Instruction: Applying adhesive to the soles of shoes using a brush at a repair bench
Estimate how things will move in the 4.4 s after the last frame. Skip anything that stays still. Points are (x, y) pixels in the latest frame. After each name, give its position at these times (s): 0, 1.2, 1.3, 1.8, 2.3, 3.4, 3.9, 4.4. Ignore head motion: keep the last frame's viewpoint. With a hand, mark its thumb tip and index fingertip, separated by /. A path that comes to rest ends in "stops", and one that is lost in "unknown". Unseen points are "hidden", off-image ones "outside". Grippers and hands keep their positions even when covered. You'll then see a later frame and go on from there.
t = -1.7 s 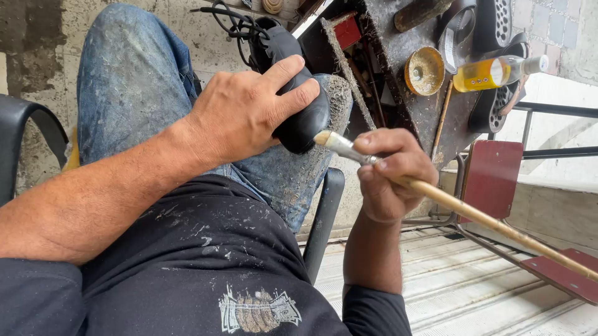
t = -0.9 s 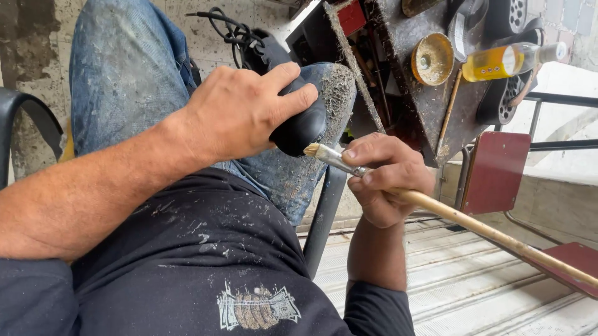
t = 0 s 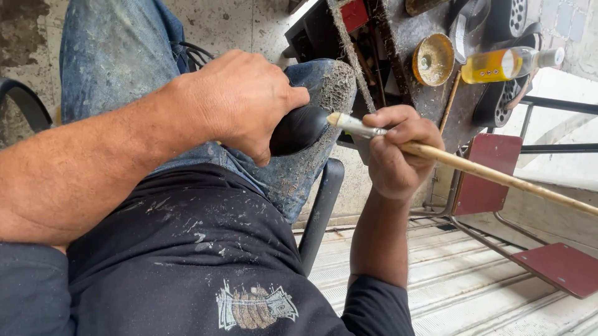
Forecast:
long wooden-handled brush: (467, 166) (439, 193) (433, 204) (413, 171) (438, 153) (404, 104) (377, 94) (372, 67)
black lace-up shoe without outsole: (285, 131) (240, 122) (239, 122) (255, 109) (264, 93) (196, 76) outside outside
left hand: (261, 159)/(283, 111) (274, 151)/(266, 106) (269, 144)/(264, 106) (257, 85)/(274, 105) (250, 51)/(282, 68) (194, 83)/(239, 78) outside outside
right hand: (378, 139)/(390, 139) (336, 145)/(344, 146) (327, 147)/(334, 148) (337, 106)/(348, 111) (341, 98)/(352, 112) (331, 126)/(335, 121) (300, 114)/(305, 115) (322, 92)/(317, 100)

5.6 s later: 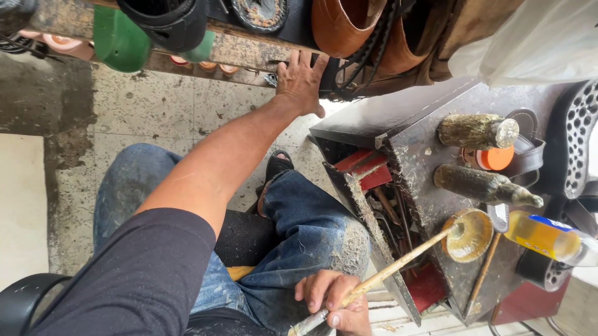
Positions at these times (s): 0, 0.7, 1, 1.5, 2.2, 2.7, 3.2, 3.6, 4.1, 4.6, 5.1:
long wooden-handled brush: (374, 280) (387, 296) (384, 303) (365, 297) (136, 189) outside outside outside outside outside outside
black lace-up shoe without outsole: (168, 21) (168, 21) (168, 21) (168, 21) (151, 45) (205, 292) (235, 317) outside outside (292, 316) (297, 331)
left hand: (323, 116)/(326, 57) (234, 173)/(236, 121) (165, 150)/(149, 107) outside outside outside (213, 196)/(222, 183) (187, 296)/(242, 290) outside (289, 312)/(291, 278) (298, 312)/(297, 303)
right hand: (330, 320)/(332, 310) (347, 311)/(344, 307) (342, 318)/(340, 314) (260, 310)/(262, 305) (187, 130)/(194, 132) outside outside outside outside (488, 259)/(495, 262) (504, 240)/(502, 246)

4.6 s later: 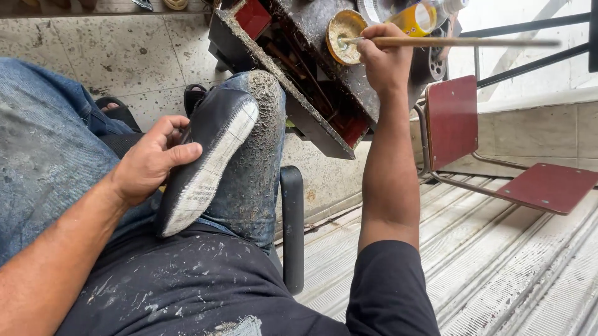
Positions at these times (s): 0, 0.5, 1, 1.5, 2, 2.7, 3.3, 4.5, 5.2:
long wooden-handled brush: (448, 41) (444, 18) (429, 110) (352, 174) (361, 156) (357, 164) (336, 196) (369, 114) (327, 182)
black lace-up shoe without outsole: (207, 159) (209, 159) (229, 154) stops
left hand: (196, 147)/(194, 127) (199, 134)/(200, 133) (222, 129)/(221, 129) (229, 134)/(222, 131) (229, 136)/(221, 133) (229, 134)/(221, 132) (229, 133)/(219, 132) (227, 136)/(220, 133) (226, 133)/(218, 128)
right hand: (361, 42)/(364, 38) (368, 21)/(370, 29) (381, 76)/(379, 78) (275, 163)/(288, 159) (293, 137)/(305, 133) (280, 151)/(295, 147) (254, 184)/(270, 180) (305, 110)/(320, 101) (253, 182)/(275, 171)

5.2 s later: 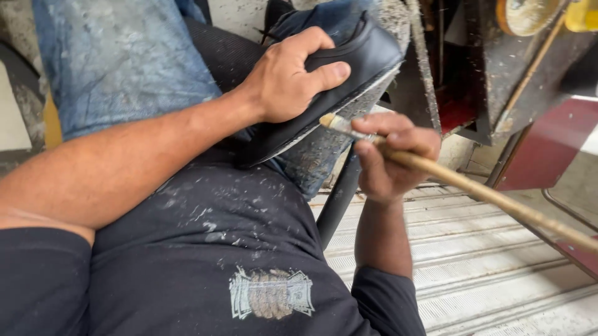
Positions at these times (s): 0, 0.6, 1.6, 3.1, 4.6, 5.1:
long wooden-handled brush: (462, 182) (394, 235) (516, 123) outside (451, 214) (472, 200)
black lace-up shoe without outsole: (322, 95) (321, 91) (319, 94) (308, 99) (323, 77) (316, 75)
left hand: (344, 68)/(330, 58) (345, 66)/(328, 61) (334, 53)/(327, 57) (285, 97)/(297, 91) (343, 61)/(322, 32) (331, 64)/(307, 29)
right hand: (362, 143)/(396, 141) (312, 175)/(335, 184) (432, 79)/(449, 84) (551, 1)/outside (371, 168)/(395, 170) (382, 142)/(401, 144)

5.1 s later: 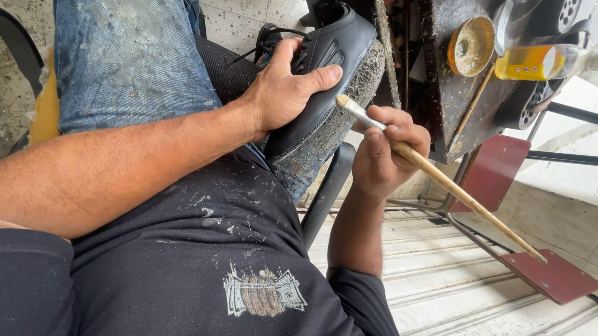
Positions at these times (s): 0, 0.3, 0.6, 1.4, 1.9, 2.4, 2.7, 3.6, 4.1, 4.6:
long wooden-handled brush: (441, 178) (441, 168) (439, 156) (409, 213) (409, 223) (419, 188) (430, 179) (443, 183) (477, 201) (542, 185)
black lace-up shoe without outsole: (320, 82) (315, 82) (316, 80) (307, 77) (304, 74) (307, 77) (313, 81) (326, 88) (319, 118) (285, 108)
left hand: (337, 71)/(312, 47) (331, 72)/(308, 48) (327, 77)/(302, 44) (317, 63)/(294, 43) (314, 59)/(289, 39) (318, 63)/(294, 42) (322, 68)/(297, 43) (328, 86)/(311, 53) (323, 103)/(328, 89) (296, 74)/(306, 75)
right hand: (373, 135)/(388, 136) (370, 129)/(385, 128) (369, 127)/(385, 125) (318, 175)/(322, 182) (303, 178)/(311, 184) (327, 158)/(347, 158) (349, 145)/(366, 148) (356, 150)/(374, 155) (400, 125)/(413, 140) (468, 105)/(469, 112)

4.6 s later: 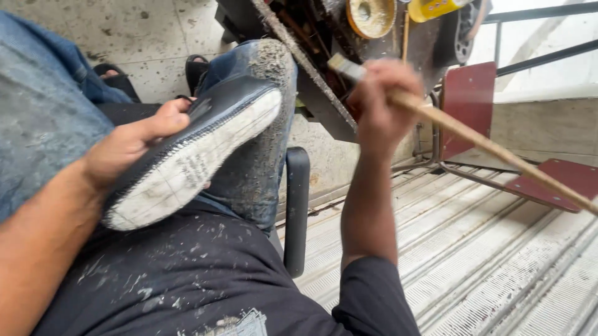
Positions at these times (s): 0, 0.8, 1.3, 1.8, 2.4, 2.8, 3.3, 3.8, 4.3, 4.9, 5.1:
long wooden-handled brush: (462, 132) outside outside (506, 6) (372, 132) (371, 145) (394, 125) (391, 168) (386, 206) (401, 150) (398, 121)
black lace-up shoe without outsole: (194, 152) (178, 136) (180, 123) (187, 108) (209, 113) (176, 114) (151, 102) (184, 115) (206, 117) (184, 114) (182, 111)
left hand: (185, 118)/(205, 110) (159, 92)/(183, 100) (134, 103)/(184, 81) (198, 153)/(168, 35) (222, 120)/(206, 54) (188, 121)/(172, 68) (163, 105)/(176, 65) (174, 114)/(184, 64) (177, 143)/(187, 96) (176, 114)/(189, 66) (180, 113)/(189, 75)
right hand: (363, 79)/(365, 86) outside outside outside (312, 134)/(333, 112) (290, 141)/(314, 124) (293, 120)/(318, 106) (284, 152)/(317, 140) (265, 180)/(293, 178) (287, 139)/(316, 128) (289, 117)/(314, 104)

